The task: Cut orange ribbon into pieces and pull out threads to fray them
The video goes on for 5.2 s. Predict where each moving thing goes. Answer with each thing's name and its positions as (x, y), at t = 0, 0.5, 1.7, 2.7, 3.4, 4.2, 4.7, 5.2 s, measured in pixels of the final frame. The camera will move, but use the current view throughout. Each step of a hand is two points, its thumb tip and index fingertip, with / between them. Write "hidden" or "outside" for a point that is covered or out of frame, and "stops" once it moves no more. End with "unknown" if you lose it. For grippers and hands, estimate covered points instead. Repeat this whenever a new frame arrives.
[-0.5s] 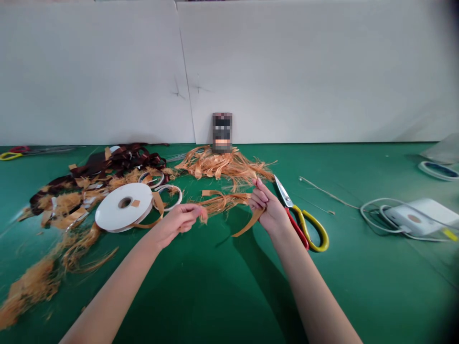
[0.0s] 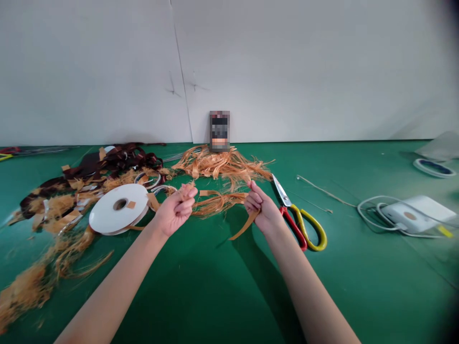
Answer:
frayed orange ribbon piece: (252, 214) (256, 212) (243, 216) (237, 215) (246, 211) (252, 210) (245, 218) (250, 211)
right hand: (250, 181)/(249, 185) (257, 178)/(256, 182) (240, 186)/(235, 188) (235, 180)/(232, 183) (243, 178)/(240, 181) (250, 180)/(247, 183) (238, 190)/(241, 189) (250, 180)/(253, 180)

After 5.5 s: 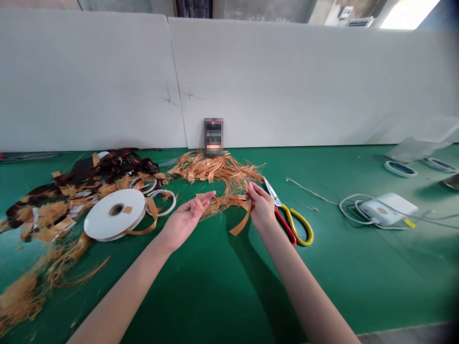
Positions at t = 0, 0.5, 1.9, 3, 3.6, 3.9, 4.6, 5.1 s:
frayed orange ribbon piece: (247, 211) (248, 211) (258, 201) (226, 200) (235, 199) (231, 197) (245, 194) (240, 203)
left hand: (201, 204)/(196, 216) (206, 213)/(206, 220) (176, 188)/(170, 197) (217, 196)/(214, 206) (200, 185)/(193, 193) (216, 193)/(214, 201) (207, 220)/(196, 234) (181, 202)/(171, 210)
right hand: (247, 183)/(250, 183) (248, 180)/(251, 180) (258, 182)/(263, 182) (221, 189)/(227, 185) (231, 186)/(238, 186) (228, 184)/(235, 185) (242, 178)/(249, 180) (234, 187)/(238, 191)

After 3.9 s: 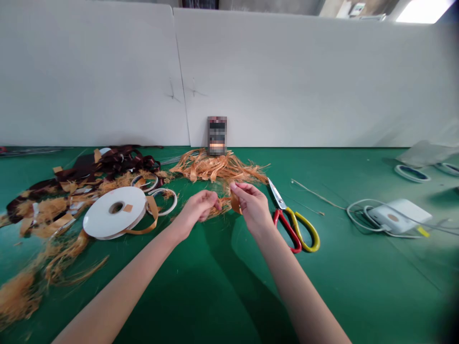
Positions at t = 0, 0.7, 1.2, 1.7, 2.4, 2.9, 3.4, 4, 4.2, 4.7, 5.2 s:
frayed orange ribbon piece: (235, 199) (249, 196) (244, 206) (239, 204) (235, 212) (229, 208) (233, 208) (244, 203) (256, 205) (262, 205) (275, 208)
left hand: (219, 194)/(217, 202) (209, 223)/(197, 237) (182, 203)/(172, 211) (215, 211)/(216, 204) (215, 200)/(211, 213) (202, 199)/(202, 211) (206, 206)/(199, 211) (203, 220)/(196, 217) (187, 204)/(179, 206) (181, 213)/(175, 219) (137, 183)/(128, 189)
right hand: (232, 185)/(239, 186) (247, 179)/(254, 181) (237, 188)/(241, 192) (232, 187)/(235, 191) (227, 189)/(229, 194) (231, 191)/(232, 195) (231, 193)/(238, 197) (248, 191)/(254, 196) (260, 188)/(267, 195) (268, 185)/(276, 196) (284, 188)/(293, 200)

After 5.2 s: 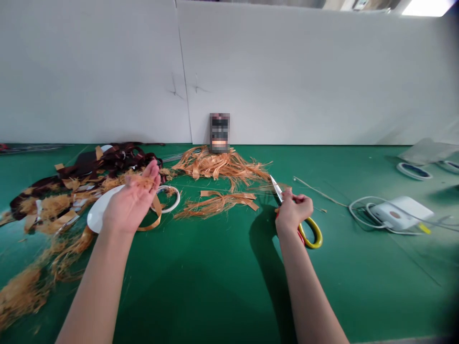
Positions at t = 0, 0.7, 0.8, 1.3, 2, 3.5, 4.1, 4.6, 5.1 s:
frayed orange ribbon piece: (278, 204) (226, 208) (226, 209) (225, 208) (246, 201) (254, 186) (240, 183) (228, 170) (217, 171)
left hand: (142, 180)/(133, 186) (227, 212)/(221, 208) (226, 212)/(223, 210) (222, 211)/(221, 216) (196, 202)/(196, 211) (189, 173)/(192, 180) (189, 181)/(189, 179) (219, 171)/(227, 165) (218, 163)/(211, 161)
right hand: (288, 185)/(296, 197) (221, 197)/(229, 199) (220, 197)/(227, 199) (223, 198)/(232, 190) (244, 189)/(247, 190) (249, 179)/(254, 183) (245, 185)/(249, 185) (231, 178)/(234, 167) (244, 156)/(248, 164)

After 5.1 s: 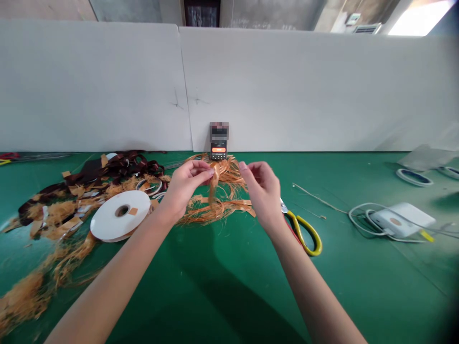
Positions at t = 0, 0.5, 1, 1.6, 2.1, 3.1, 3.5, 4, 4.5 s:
frayed orange ribbon piece: (214, 179) (221, 176) (220, 167) (214, 165) (218, 169) (171, 171) (192, 190) (206, 194) (212, 203)
left hand: (215, 171)/(209, 169) (225, 177)/(214, 173) (219, 172)/(222, 167) (218, 168)/(221, 159) (202, 154)/(225, 158) (184, 183)/(176, 163) (203, 201)/(199, 182) (215, 216)/(211, 190) (219, 227)/(218, 195)
right hand: (239, 164)/(244, 172) (223, 173)/(232, 162) (231, 165)/(234, 161) (218, 187)/(219, 171) (207, 196)/(206, 169) (241, 204)/(236, 221) (267, 181)/(261, 193) (244, 194)/(239, 207) (234, 207)/(230, 198)

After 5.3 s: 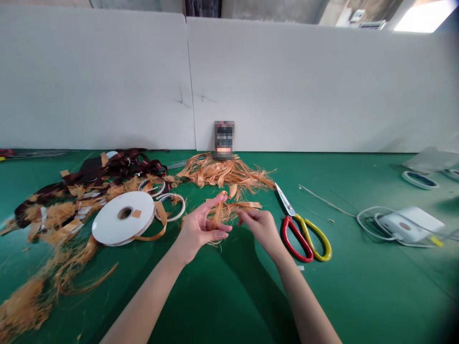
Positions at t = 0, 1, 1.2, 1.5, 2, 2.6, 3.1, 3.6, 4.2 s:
frayed orange ribbon piece: (222, 207) (173, 169) (171, 169) (181, 170) (188, 171) (216, 184) (220, 184) (222, 183) (224, 200)
left hand: (228, 235)/(223, 197) (164, 160)/(177, 162) (169, 162)/(177, 160) (185, 180)/(189, 159) (191, 190)/(198, 161) (216, 208)/(228, 176) (220, 209)/(227, 175) (218, 202)/(222, 177) (222, 202)/(219, 192)
right hand: (237, 215)/(239, 224) (272, 162)/(265, 164) (289, 169)/(288, 168) (313, 191)/(323, 185) (304, 220)/(314, 217) (212, 192)/(211, 196) (235, 183)/(239, 190) (237, 183)/(239, 191) (243, 196)/(244, 203)

